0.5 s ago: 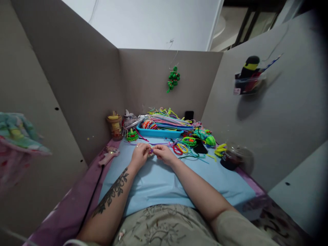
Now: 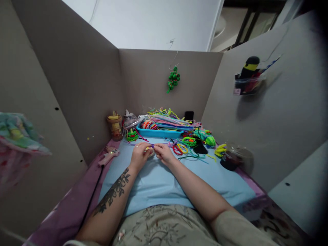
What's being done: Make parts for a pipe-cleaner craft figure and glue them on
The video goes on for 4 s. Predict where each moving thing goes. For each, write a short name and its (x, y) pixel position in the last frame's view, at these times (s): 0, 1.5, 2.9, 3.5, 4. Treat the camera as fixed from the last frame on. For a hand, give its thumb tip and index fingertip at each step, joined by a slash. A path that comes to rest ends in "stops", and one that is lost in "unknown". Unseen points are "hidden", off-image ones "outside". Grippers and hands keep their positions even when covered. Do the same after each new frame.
right hand: (154, 147)/(155, 150) (154, 147)/(154, 150) (154, 154)/(154, 152) (152, 150)/(153, 150) (153, 149)/(153, 150)

